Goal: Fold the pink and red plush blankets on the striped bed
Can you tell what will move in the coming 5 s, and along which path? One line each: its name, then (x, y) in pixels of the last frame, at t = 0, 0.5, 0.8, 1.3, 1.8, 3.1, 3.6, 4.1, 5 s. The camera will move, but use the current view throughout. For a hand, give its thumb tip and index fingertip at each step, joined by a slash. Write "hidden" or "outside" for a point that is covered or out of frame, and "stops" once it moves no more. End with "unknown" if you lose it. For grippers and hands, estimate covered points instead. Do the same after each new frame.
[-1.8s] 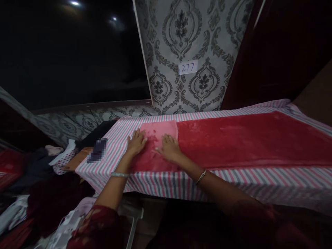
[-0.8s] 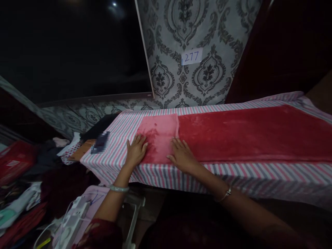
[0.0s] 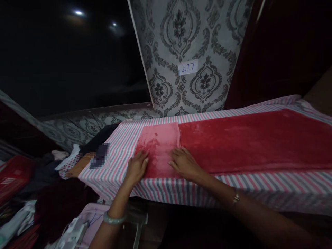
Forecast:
right hand: (168, 161)/(167, 155) (166, 149)/(170, 138) (166, 149)/(170, 138) (163, 131)/(166, 125) (165, 132)/(170, 126) (157, 161)/(163, 146) (175, 167)/(178, 154) (161, 168)/(161, 153) (160, 150)/(164, 139)

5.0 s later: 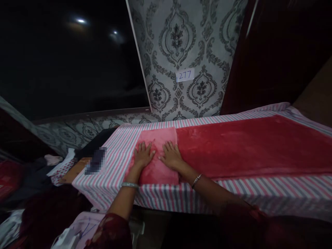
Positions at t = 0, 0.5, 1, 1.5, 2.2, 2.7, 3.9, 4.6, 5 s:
pink-red plush blanket: (223, 150) (223, 150) (223, 150) (223, 150) (223, 150) (223, 150) (223, 150) (223, 150) (204, 143)
right hand: (158, 155)/(162, 143) (161, 157)/(165, 145) (161, 134)/(163, 127) (163, 137)/(169, 130) (164, 154)/(167, 143) (168, 166)/(169, 153) outside outside (287, 122)/(285, 117)

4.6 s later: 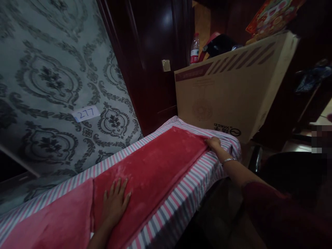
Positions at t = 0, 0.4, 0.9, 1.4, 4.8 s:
pink-red plush blanket: (136, 183) (121, 196) (104, 221) (104, 226) (110, 223)
left hand: (126, 193)/(126, 180) (128, 194)/(126, 182) (130, 193)/(128, 182) (134, 156)/(131, 154) (120, 176)/(113, 167)
right hand: (206, 141)/(208, 142) (172, 141)/(171, 137) (154, 182)/(150, 178) (156, 186)/(154, 183) (185, 178)/(178, 165)

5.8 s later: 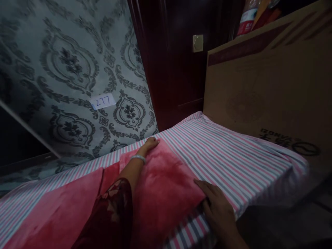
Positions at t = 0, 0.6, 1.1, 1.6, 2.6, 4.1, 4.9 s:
pink-red plush blanket: (132, 201) (126, 192) (120, 199) (120, 199) (120, 210) (107, 220) (111, 210)
left hand: (159, 141)/(158, 144) (163, 141)/(162, 143) (167, 150)/(165, 143) (168, 152)/(164, 143) unknown
right hand: (207, 198)/(195, 180) (211, 196)/(200, 177) (169, 190)/(168, 168) (175, 193)/(171, 173) (149, 247)/(146, 209) (137, 234)/(127, 217) (165, 179)/(167, 164)

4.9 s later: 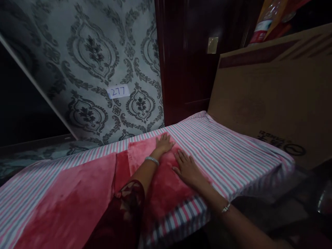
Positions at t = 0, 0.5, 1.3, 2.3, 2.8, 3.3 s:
left hand: (173, 142)/(169, 135) (174, 143)/(170, 137) (170, 142)/(164, 135) (141, 159)/(139, 152) (99, 198)/(96, 184) (108, 231)/(111, 206)
right hand: (173, 165)/(174, 152) (174, 167)/(176, 154) (175, 167)/(176, 155) (176, 167)/(177, 157) (141, 205)/(139, 187) (115, 227)/(119, 202)

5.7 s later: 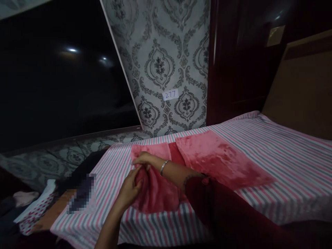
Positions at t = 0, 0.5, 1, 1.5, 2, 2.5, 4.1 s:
pink-red plush blanket: (187, 166) (200, 159) (211, 161) (212, 157) (214, 157) (186, 167) (174, 174)
left hand: (143, 179)/(143, 165) (161, 166)/(159, 162) (192, 164)/(187, 160) (196, 163)/(191, 159) (201, 165)/(195, 157) (153, 169)/(155, 167) (153, 170)/(145, 160)

